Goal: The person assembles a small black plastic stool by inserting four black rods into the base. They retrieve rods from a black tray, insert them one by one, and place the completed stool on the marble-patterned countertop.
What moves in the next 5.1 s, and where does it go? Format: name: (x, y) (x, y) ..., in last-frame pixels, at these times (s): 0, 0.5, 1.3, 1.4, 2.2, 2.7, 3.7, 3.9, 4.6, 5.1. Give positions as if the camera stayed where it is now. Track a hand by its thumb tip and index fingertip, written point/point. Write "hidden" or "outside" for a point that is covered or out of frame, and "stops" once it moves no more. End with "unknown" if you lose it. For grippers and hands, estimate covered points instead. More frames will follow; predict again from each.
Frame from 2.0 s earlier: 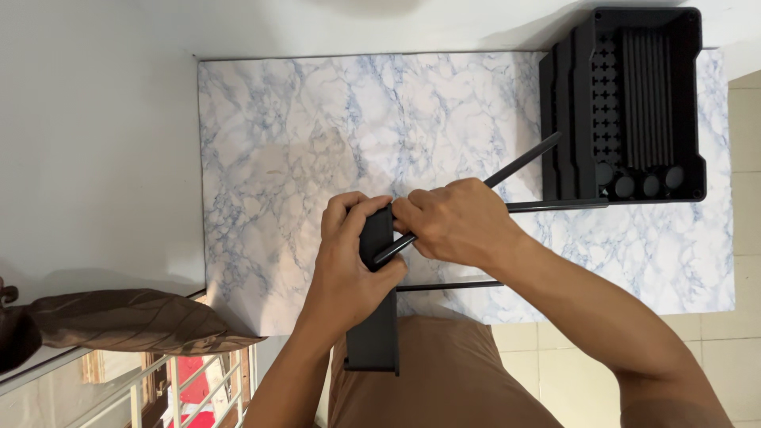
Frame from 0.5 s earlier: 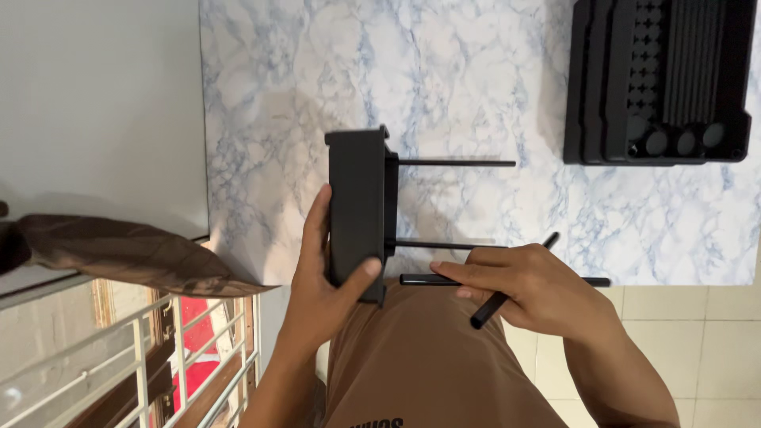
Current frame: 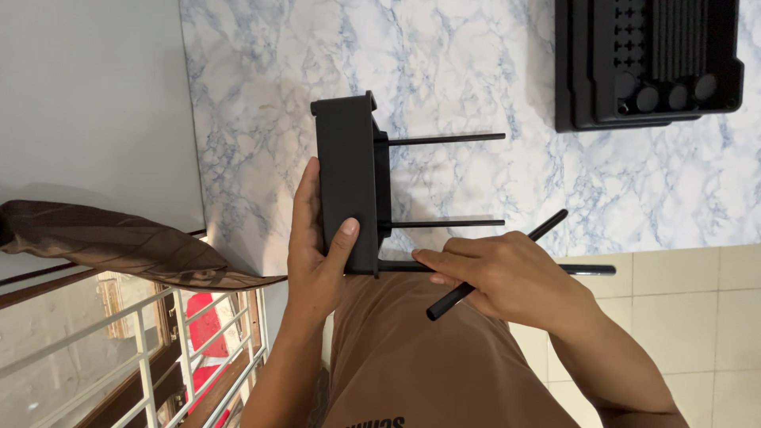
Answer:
black plastic tray base with two rods attached: (350, 185) (354, 186) (351, 188) (352, 187) (365, 184) (347, 186) (341, 184) stops
black rod: (497, 267) (494, 268) (500, 263) (501, 263) (509, 261) (491, 223) (515, 191) (507, 193) (460, 230) (476, 255)
black rod: (497, 265) (480, 263) (513, 260) (510, 259) (509, 256) (538, 239) (534, 229) (531, 230) (516, 241) (524, 257)
left hand: (353, 221)/(316, 163) (360, 220)/(321, 163) (356, 222)/(319, 166) (356, 222)/(319, 166) (365, 218)/(335, 163) (340, 220)/(312, 165) (421, 264)/(412, 237) (417, 267)/(408, 240) (400, 279)/(391, 251) (345, 216)/(331, 174)
right hand: (435, 280)/(422, 254) (420, 281)/(408, 258) (449, 280)/(442, 256) (449, 280)/(441, 255) (443, 279)/(436, 254) (485, 241)/(467, 207) (558, 159)/(550, 151) (555, 162)/(543, 147) (450, 240)/(440, 216) (447, 268)/(443, 245)

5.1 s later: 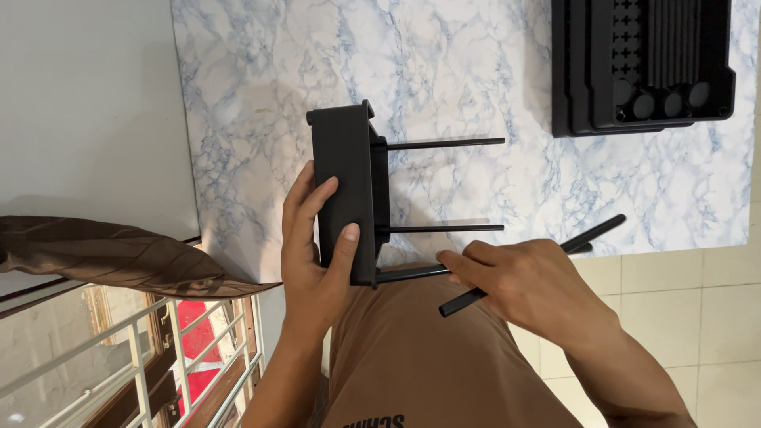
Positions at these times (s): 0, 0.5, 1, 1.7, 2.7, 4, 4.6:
black plastic tray base with two rods attached: (346, 194) (358, 194) (356, 191) (348, 199) (353, 191) (354, 199) (364, 209)
black rod: (484, 263) (502, 268) (503, 265) (513, 164) (440, 123) (483, 169) (503, 148)
black rod: (533, 265) (538, 271) (538, 272) (549, 193) (464, 177) (452, 175) (452, 175)
left hand: (351, 226)/(336, 183) (368, 225)/(363, 197) (389, 244)/(358, 186) (363, 227)/(322, 169) (371, 180)/(355, 160) (382, 189)/(316, 100) (385, 185)/(364, 135)
right hand: (455, 277)/(450, 253) (488, 288)/(442, 250) (460, 284)/(440, 250) (503, 166)/(501, 154) (416, 176)/(414, 170) (435, 186)/(434, 159) (451, 163)/(452, 143)

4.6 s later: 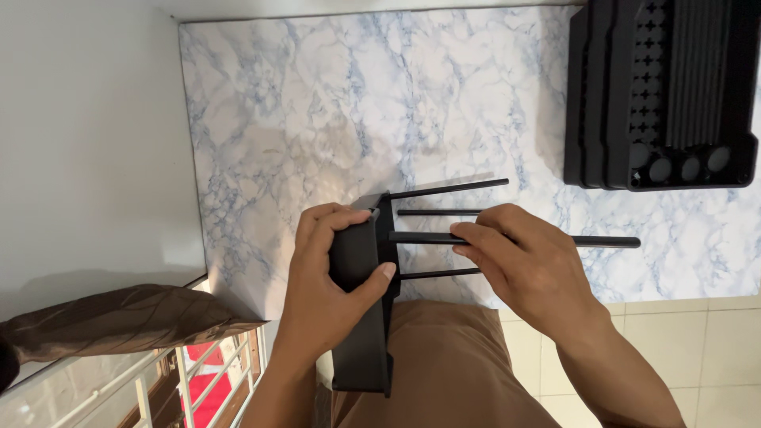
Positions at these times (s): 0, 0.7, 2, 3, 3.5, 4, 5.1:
black plastic tray base with two rods attached: (364, 297) (360, 291) (359, 290) (365, 287) (366, 284) (365, 293) (379, 329)
black rod: (514, 240) (517, 224) (498, 220) (509, 227) (511, 225) (513, 227) (513, 242)
left hand: (387, 268)/(366, 216) (385, 270)/(360, 219) (354, 243)/(345, 223) (368, 237)/(362, 231) (369, 233)/(363, 228) (362, 235)/(363, 225) (397, 305)/(369, 240)
right hand: (457, 248)/(460, 229) (461, 226)/(472, 229) (422, 242)/(418, 214) (426, 243)/(419, 222) (425, 243)/(419, 221) (409, 250)/(405, 221) (465, 257)/(476, 229)

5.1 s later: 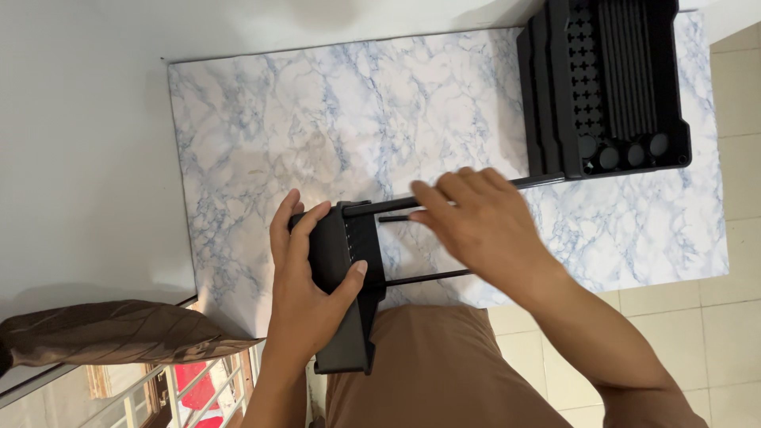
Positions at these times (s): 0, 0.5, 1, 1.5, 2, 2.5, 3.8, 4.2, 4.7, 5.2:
right hand: (416, 215)/(421, 187) (489, 199)/(498, 179) (400, 224)/(401, 193) (353, 218)/(354, 208) (380, 216)/(383, 193) (400, 211)/(404, 187) (356, 228)/(355, 207) (355, 224)/(354, 209) (398, 216)/(399, 198) (441, 207)/(447, 178)

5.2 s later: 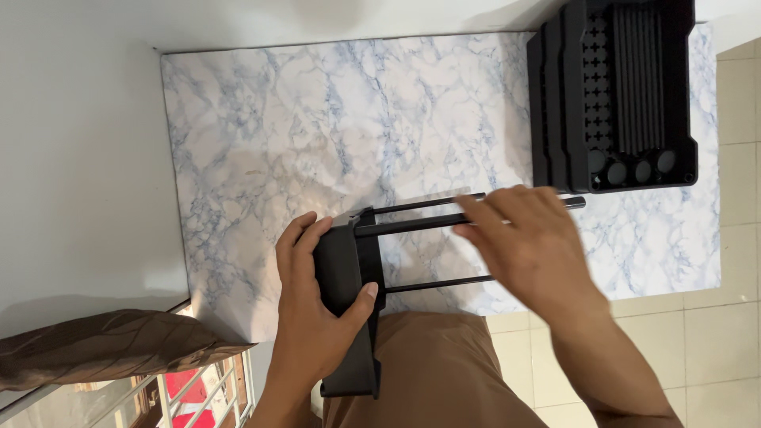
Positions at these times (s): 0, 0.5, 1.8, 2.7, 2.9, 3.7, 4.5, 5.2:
black rod: (471, 218) (470, 217) (482, 218) (478, 212) (477, 212) (475, 214) (480, 219) (487, 222)
left hand: (370, 289)/(328, 219) (374, 287)/(332, 217) (380, 290)/(312, 210) (379, 287)/(312, 210) (380, 285)/(313, 210) (377, 282)/(315, 208) (373, 275)/(339, 215) (390, 288)/(351, 220)
right hand: (454, 228)/(462, 198) (502, 223)/(513, 199) (378, 240)/(379, 227) (373, 240)/(377, 227) (381, 240)/(385, 217) (426, 232)/(428, 202) (470, 237)/(475, 207) (386, 242)/(390, 231)

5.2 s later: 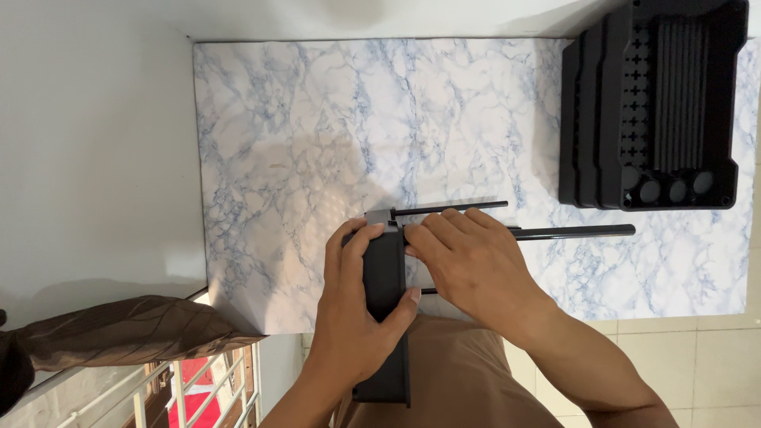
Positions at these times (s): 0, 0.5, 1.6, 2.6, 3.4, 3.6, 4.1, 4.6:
right hand: (411, 248)/(416, 237) (435, 246)/(443, 225) (484, 244)/(491, 224) (577, 236)/(578, 211) (411, 249)/(410, 229) (411, 247)/(412, 227) (431, 242)/(436, 226) (467, 238)/(475, 216)

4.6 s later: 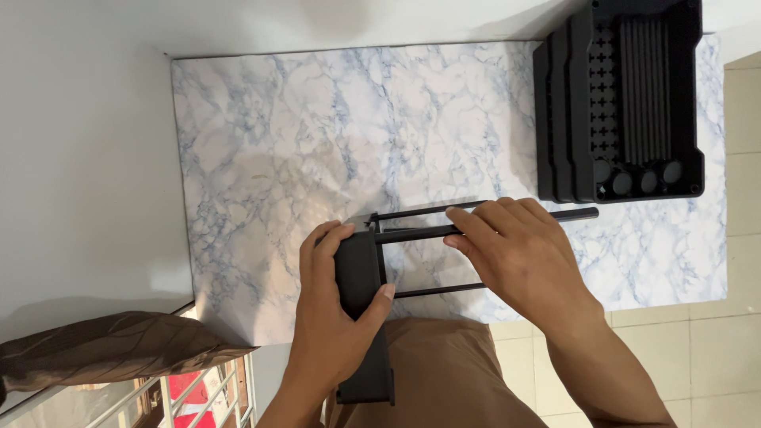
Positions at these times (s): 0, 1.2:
right hand: (448, 239)/(455, 217) (518, 231)/(531, 209)

